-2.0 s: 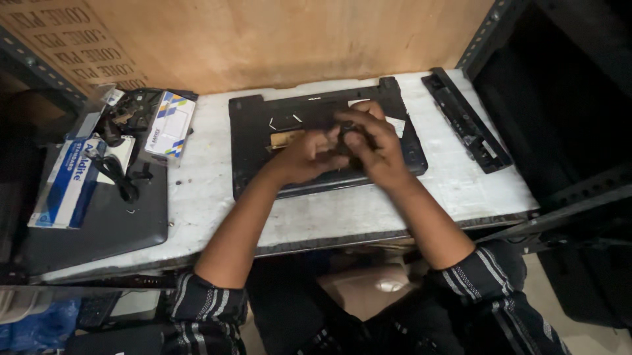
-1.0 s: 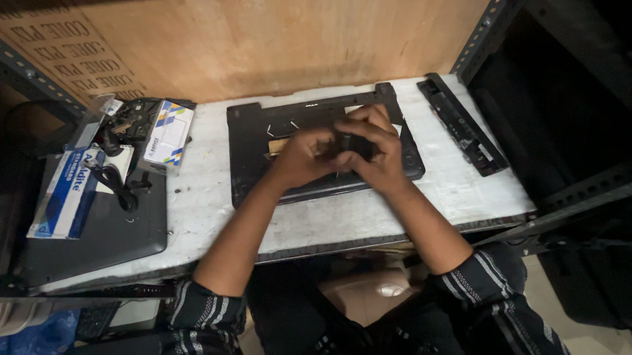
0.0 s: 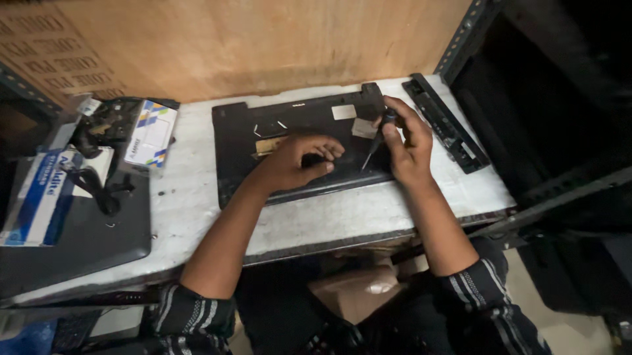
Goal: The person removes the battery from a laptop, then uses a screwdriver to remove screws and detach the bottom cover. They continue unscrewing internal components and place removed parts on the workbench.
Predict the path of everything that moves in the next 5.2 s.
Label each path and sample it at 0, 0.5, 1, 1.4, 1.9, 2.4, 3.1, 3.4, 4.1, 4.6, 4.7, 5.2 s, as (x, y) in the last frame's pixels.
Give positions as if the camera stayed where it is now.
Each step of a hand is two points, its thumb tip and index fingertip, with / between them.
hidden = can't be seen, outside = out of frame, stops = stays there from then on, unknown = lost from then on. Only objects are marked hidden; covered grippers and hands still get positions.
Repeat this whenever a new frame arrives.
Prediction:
black screwdriver: (378, 138) (386, 138) (391, 156) (388, 147) (390, 142) (389, 140) (390, 141) (389, 140) (389, 141) (391, 143) (392, 143) (430, 123)
left hand: (331, 168)/(340, 153) (330, 169)/(338, 153) (332, 168)/(339, 152) (331, 167)/(339, 152) (352, 154)/(355, 143) (383, 158)/(380, 145) (379, 154)/(381, 143) (382, 158)/(385, 146) (383, 172)/(378, 143) (356, 184)/(367, 153) (356, 186)/(368, 158) (354, 176)/(365, 157)
right hand: (385, 123)/(386, 99) (390, 123)/(388, 104) (367, 158)/(377, 142) (378, 138)/(392, 116) (397, 127)/(391, 114) (382, 142)/(390, 118) (389, 143)/(392, 118) (392, 142)/(390, 117) (382, 145)/(390, 116) (401, 134)/(400, 108) (403, 133)/(403, 107) (436, 110)/(429, 94)

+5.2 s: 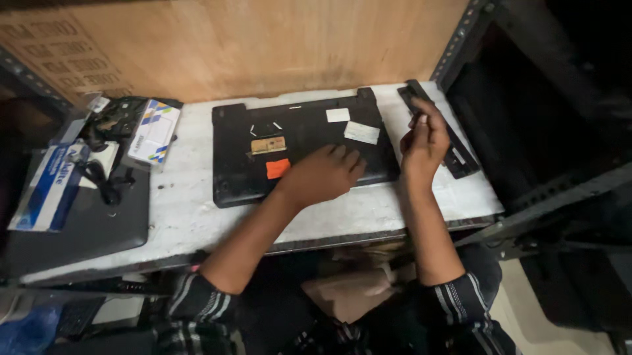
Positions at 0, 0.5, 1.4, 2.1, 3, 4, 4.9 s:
black screwdriver: (416, 128) (385, 138) (419, 137) (474, 130) (446, 92) (441, 89) (389, 93)
black cover panel with orange sticker: (308, 146) (311, 141) (359, 136) (434, 160) (416, 160) stops
left hand: (343, 178)/(354, 159) (331, 168)/(342, 148) (218, 122)/(215, 119) (244, 128)/(234, 129) (351, 317)/(356, 306) (363, 315)/(360, 305) (237, 111)/(226, 91)
right hand: (422, 116)/(415, 100) (370, 130)/(369, 128) (416, 131)/(414, 115) (481, 136)/(476, 127) (437, 82)/(432, 81) (434, 82)/(431, 77) (383, 100)/(382, 84)

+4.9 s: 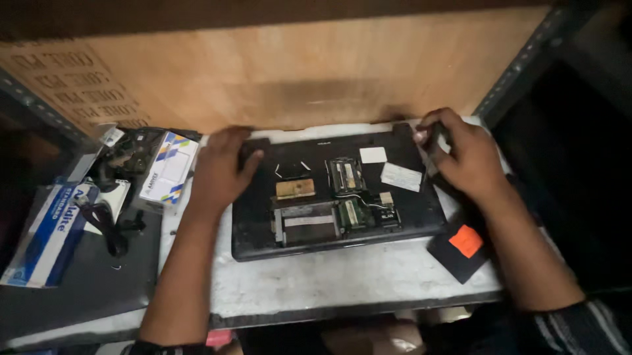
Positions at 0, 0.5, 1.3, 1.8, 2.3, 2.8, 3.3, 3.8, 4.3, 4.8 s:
black screwdriver: (437, 138) (424, 143) (426, 158) (416, 164) (391, 144) (382, 154) (385, 157) (377, 167) (373, 173) (385, 153)
black laptop: (334, 192) (333, 190) (316, 208) stops
left hand: (261, 152)/(250, 129) (256, 158)/(235, 139) (257, 169)/(238, 155) (259, 171)/(239, 153) (257, 172)/(243, 153) (264, 183)/(253, 154) (325, 178)/(313, 162) (328, 182)/(309, 168) (332, 182)/(309, 165) (331, 164)/(308, 161)
right hand: (429, 146)/(428, 127) (407, 142)/(413, 138) (398, 158)/(408, 155) (428, 167)/(409, 142) (383, 145)/(388, 132) (371, 164)/(369, 156) (370, 166)/(372, 162) (362, 182)/(364, 178) (362, 187)/(361, 185) (376, 159)/(381, 151)

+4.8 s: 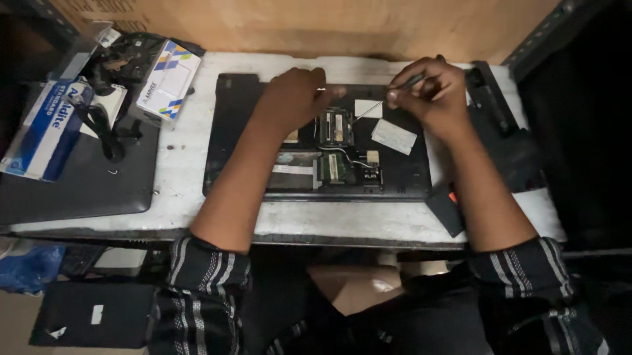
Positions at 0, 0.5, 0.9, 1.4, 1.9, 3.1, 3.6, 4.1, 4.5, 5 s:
black screwdriver: (400, 88) (404, 79) (478, 96) (489, 98) (485, 93) (451, 78) (413, 128) (388, 139) (385, 147) (381, 156)
black cover panel with orange sticker: (499, 163) (499, 163) (499, 163) (478, 176) (476, 172) (508, 142) stops
left hand: (340, 96)/(316, 91) (311, 94)/(314, 88) (313, 108)/(315, 95) (301, 111)/(314, 94) (299, 111)/(318, 91) (299, 116)/(314, 98) (299, 117)/(309, 99) (299, 116)/(314, 97) (314, 124)/(314, 99) (296, 166)/(313, 89)
right hand: (389, 94)/(396, 84) (390, 87)/(391, 58) (468, 93)/(449, 82) (446, 167)/(474, 121) (456, 153)/(475, 112) (439, 83)/(437, 46) (403, 115)/(408, 82) (381, 131)/(377, 102) (368, 155)/(373, 122) (374, 171)/(367, 145)

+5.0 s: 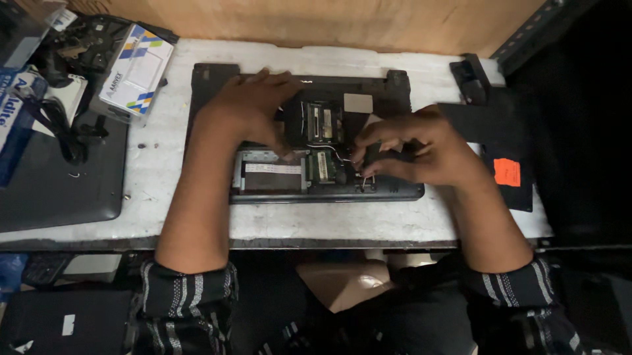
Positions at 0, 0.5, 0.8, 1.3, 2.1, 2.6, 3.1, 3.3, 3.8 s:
black screwdriver: (373, 155) (378, 140) (381, 144) (382, 137) stops
left hand: (281, 164)/(298, 81) (289, 151)/(303, 71) (302, 148)/(323, 85) (375, 160)/(382, 140) (379, 170)/(390, 139) (375, 166)/(385, 139) (379, 172)/(395, 131) (379, 174)/(377, 142) (369, 186)/(376, 141)
right hand: (366, 171)/(359, 144) (369, 159)/(371, 122) (382, 160)/(378, 133) (399, 137)/(375, 113) (387, 156)/(375, 127) (391, 153)/(377, 123) (382, 177)/(372, 124) (382, 172)/(372, 120) (380, 156)/(372, 122)

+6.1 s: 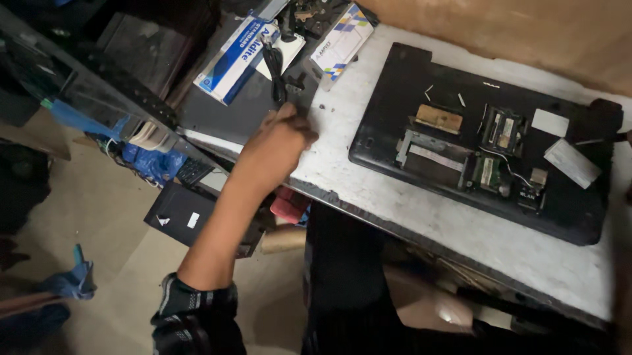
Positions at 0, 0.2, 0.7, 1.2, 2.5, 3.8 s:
black screwdriver: (614, 139) (619, 128) outside outside outside outside
white Aarvex box with blue and yellow pattern: (343, 41) (343, 41) (343, 41) (347, 41) outside outside
left hand: (295, 144)/(313, 141) (294, 144)/(307, 143) (301, 100)/(311, 87) (327, 26)/outside (304, 31)/outside (340, 11)/(348, 5)
right hand: (619, 138)/(627, 130) (619, 137)/(629, 127) outside outside outside (627, 128)/outside

